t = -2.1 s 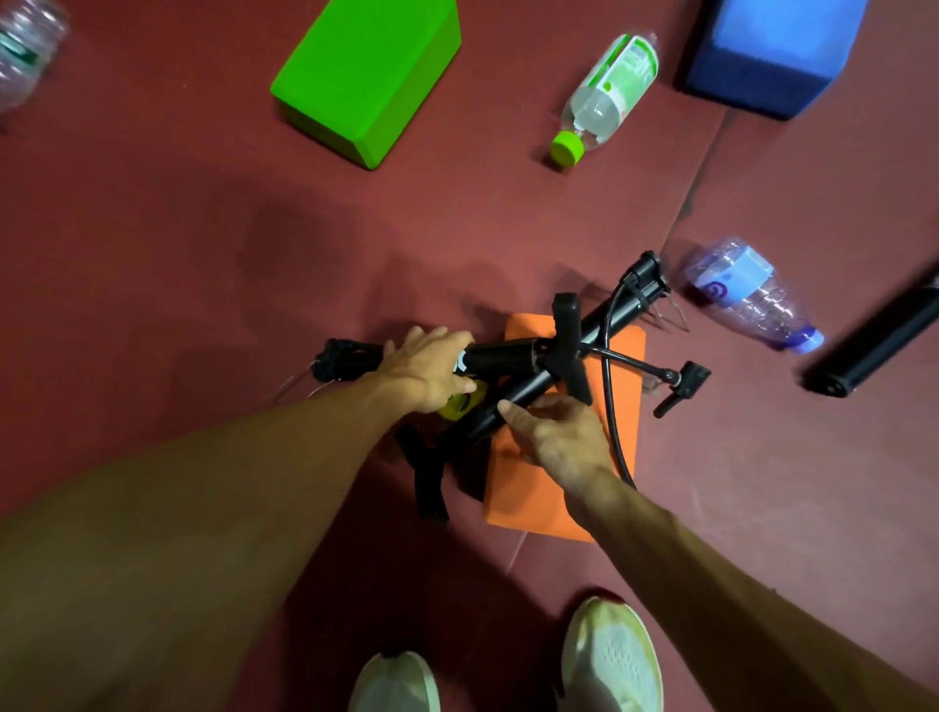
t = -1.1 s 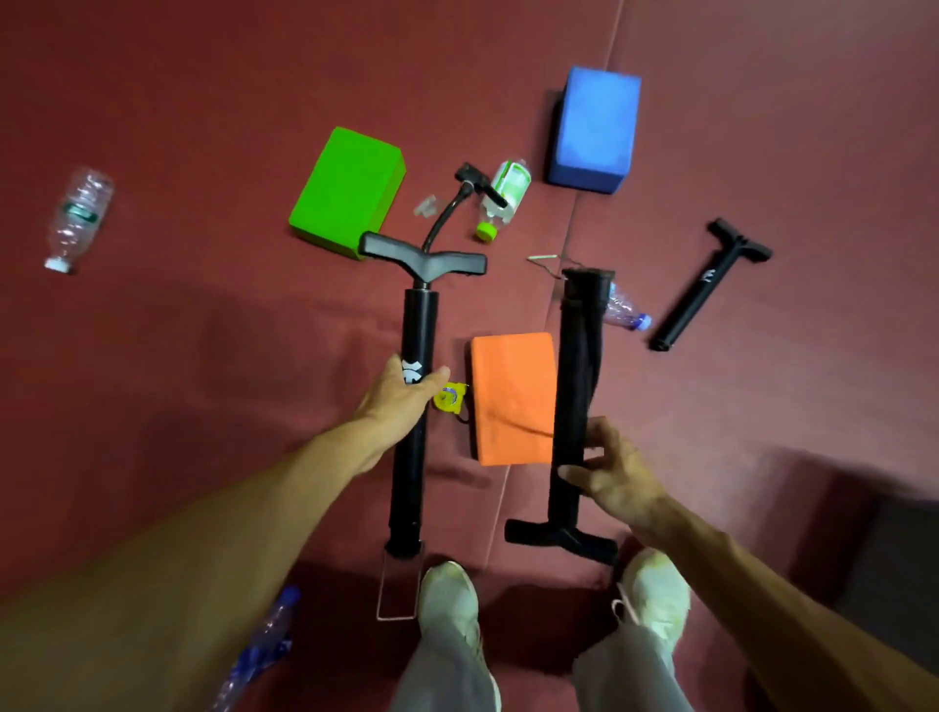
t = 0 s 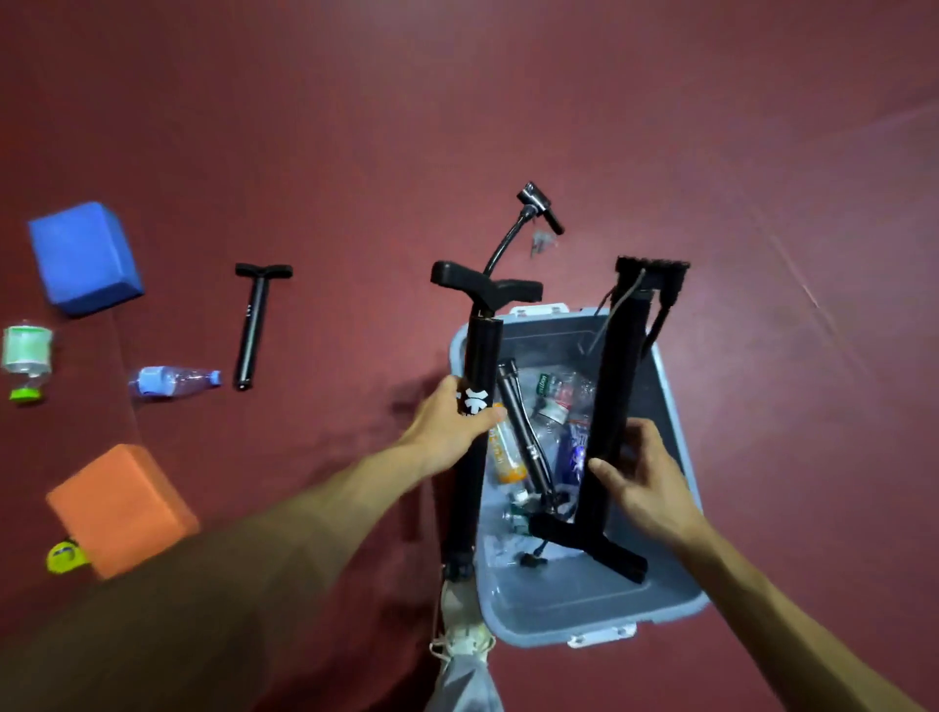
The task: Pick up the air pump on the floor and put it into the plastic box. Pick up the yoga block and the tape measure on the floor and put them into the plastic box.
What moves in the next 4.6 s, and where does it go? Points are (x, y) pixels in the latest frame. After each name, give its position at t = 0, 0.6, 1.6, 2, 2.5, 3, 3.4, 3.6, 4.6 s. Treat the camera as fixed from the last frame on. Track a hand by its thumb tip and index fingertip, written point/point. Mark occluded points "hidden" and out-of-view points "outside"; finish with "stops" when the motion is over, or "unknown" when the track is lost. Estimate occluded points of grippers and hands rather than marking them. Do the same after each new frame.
black air pump with grey handle and white logo: (475, 411) (514, 480) hidden hidden hidden hidden hidden hidden (525, 465)
black air pump with long hose: (613, 404) (579, 460) hidden hidden hidden hidden hidden hidden (549, 447)
orange yoga block: (123, 508) (123, 508) (123, 508) (123, 508) (150, 503) (153, 484) (205, 424) (332, 410) (584, 544)
yellow tape measure: (66, 556) (66, 556) (66, 556) (66, 556) (62, 546) (15, 559) outside (124, 484) (531, 410)
left hand: (505, 407)/(482, 395) (544, 467)/(515, 463) (30, 485)/(34, 469) outside (68, 544)/(46, 551) (31, 556)/(14, 559) outside (124, 492)/(120, 471) (539, 418)/(524, 405)
right hand: (588, 466)/(604, 434) (592, 489)/(599, 460) (135, 456)/(150, 438) (47, 504)/(72, 485) (145, 513)/(158, 495) (103, 508)/(147, 479) (113, 469)/(174, 455) (262, 449)/(291, 454) (584, 548)/(587, 548)

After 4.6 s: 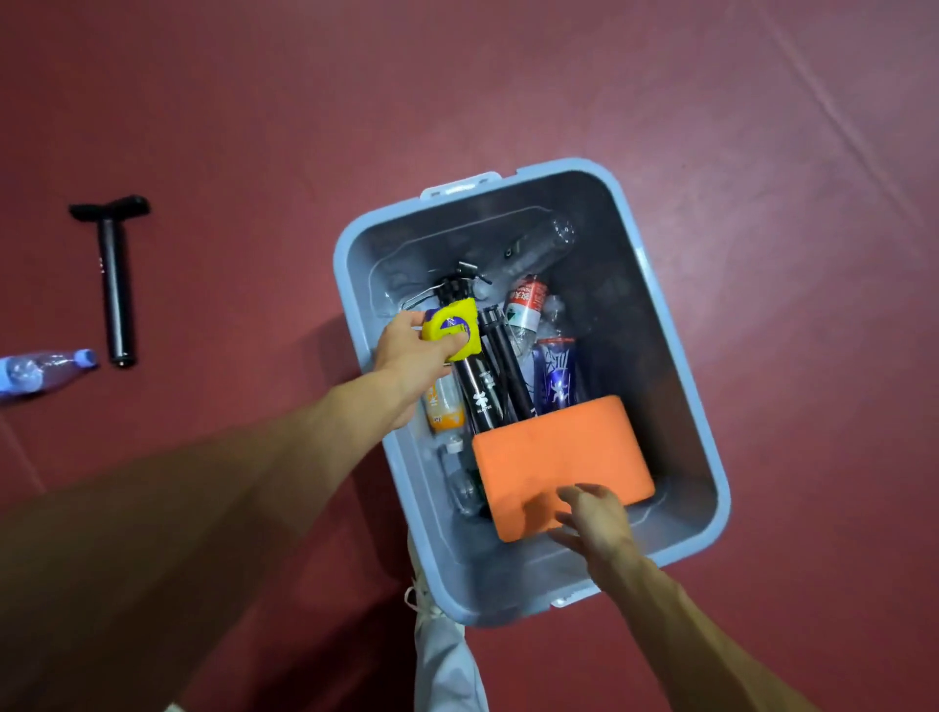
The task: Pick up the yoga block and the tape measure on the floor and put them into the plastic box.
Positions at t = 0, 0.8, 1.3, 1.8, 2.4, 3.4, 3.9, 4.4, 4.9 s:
small black air pump: (114, 285) (114, 285) (114, 285) (114, 285) (118, 276) (489, 318) (450, 421) (448, 383) (447, 345)
yellow tape measure: (453, 327) hidden hidden hidden hidden hidden (419, 305) stops
small clear bottle with purple cap and pale blue label: (38, 371) (38, 371) (38, 371) (38, 371) (33, 346) (357, 259) (434, 332) (482, 348) (536, 340)
left hand: (464, 335)/(443, 322) outside outside outside (24, 363)/outside (341, 229)/(322, 244) (449, 319)/(417, 310) (502, 362)/(466, 318) (439, 295)/(433, 251)
right hand: (556, 492)/(563, 487) (117, 337)/(149, 323) outside (32, 306)/(59, 301) (100, 314)/(127, 306) (468, 376)/(495, 345) (445, 454)/(452, 420) (497, 328)/(490, 333) (560, 351)/(552, 350)

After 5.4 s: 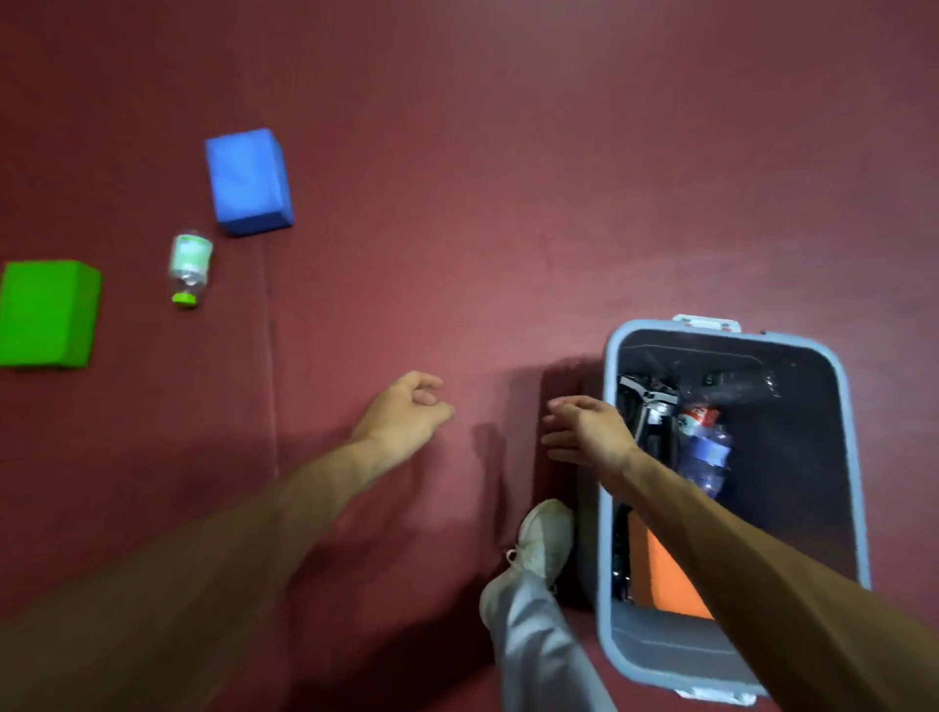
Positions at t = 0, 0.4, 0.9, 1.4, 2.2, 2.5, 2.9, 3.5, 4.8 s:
left hand: (451, 407)/(446, 387) outside outside outside outside outside outside outside outside
right hand: (553, 406)/(547, 402) (85, 572)/(111, 554) outside outside outside outside outside outside outside

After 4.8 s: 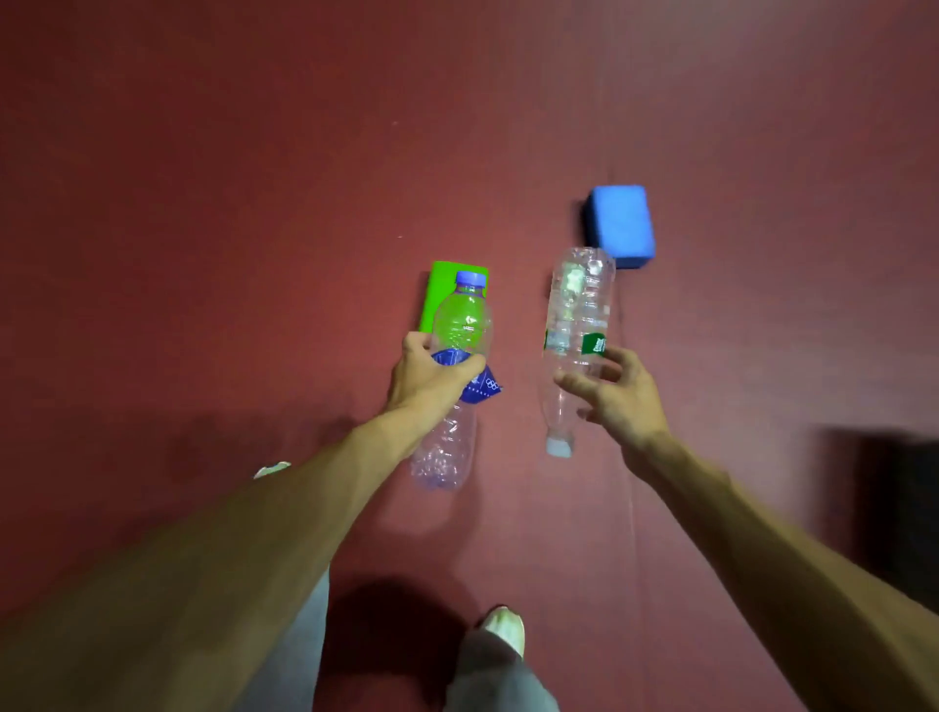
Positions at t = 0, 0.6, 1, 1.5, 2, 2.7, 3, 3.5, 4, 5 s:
tall clear bottle with blue cap and dark blue label: (455, 379) outside outside outside outside outside stops
clear bottle with white cap and dark green label: (575, 346) outside outside outside outside stops
short bottle with lime green cap and label: (570, 290) (570, 290) (570, 290) (570, 290) (570, 290) (570, 290) (570, 290) (570, 290) (543, 284) (617, 280)
green yoga block: (452, 297) (452, 297) (452, 297) (452, 297) (452, 297) (452, 297) (452, 297) (452, 297) (455, 309) (579, 287)
left hand: (482, 355)/(445, 342) outside outside outside outside outside/(917, 309) (732, 275)/(712, 268) (525, 298)/(510, 297) (459, 321)/(421, 295) (574, 294)/(557, 291)
right hand: (553, 377)/(585, 349) outside outside outside outside outside (821, 245)/(814, 253) (594, 284)/(608, 285) (530, 292)/(554, 275) (609, 282)/(611, 277)

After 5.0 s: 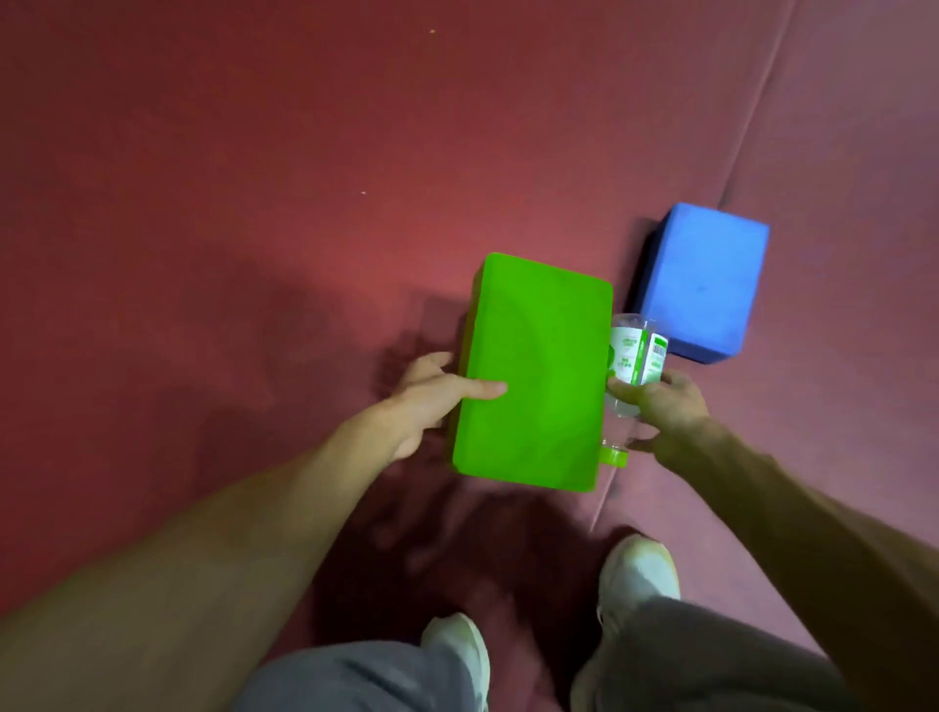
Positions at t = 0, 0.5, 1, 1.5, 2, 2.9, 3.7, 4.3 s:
short bottle with lime green cap and label: (631, 382) outside outside outside outside stops
green yoga block: (534, 373) outside hidden outside outside outside stops
left hand: (504, 388)/(481, 368) outside unknown
right hand: (602, 384)/(618, 373) outside unknown

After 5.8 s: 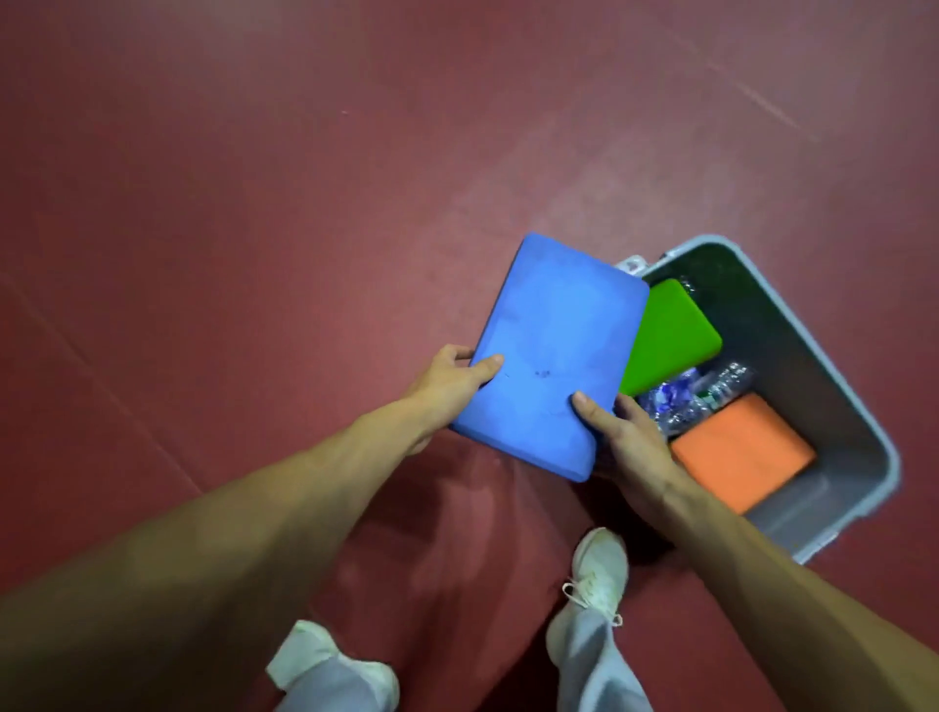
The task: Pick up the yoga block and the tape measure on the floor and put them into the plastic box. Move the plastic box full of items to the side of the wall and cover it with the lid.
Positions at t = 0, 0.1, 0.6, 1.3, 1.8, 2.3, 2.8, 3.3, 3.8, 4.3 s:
blue yoga block: (555, 355) (639, 375) (757, 442) (736, 430) stops
grey-blue plastic box: (719, 404) (719, 404) (719, 404) (719, 404) (706, 399) (702, 401) (878, 332) outside outside outside
left hand: (502, 355)/(481, 352) (602, 373)/(576, 367) (742, 404)/(735, 399) (686, 335)/(685, 331) (602, 326)/(573, 298) (603, 315)/(583, 309) (743, 187)/(697, 183) outside outside outside
right hand: (568, 398)/(569, 390) (671, 415)/(666, 409) (807, 465)/(794, 471) (770, 518)/(770, 524) (749, 542)/(764, 577) (754, 555)/(761, 554) outside outside unknown

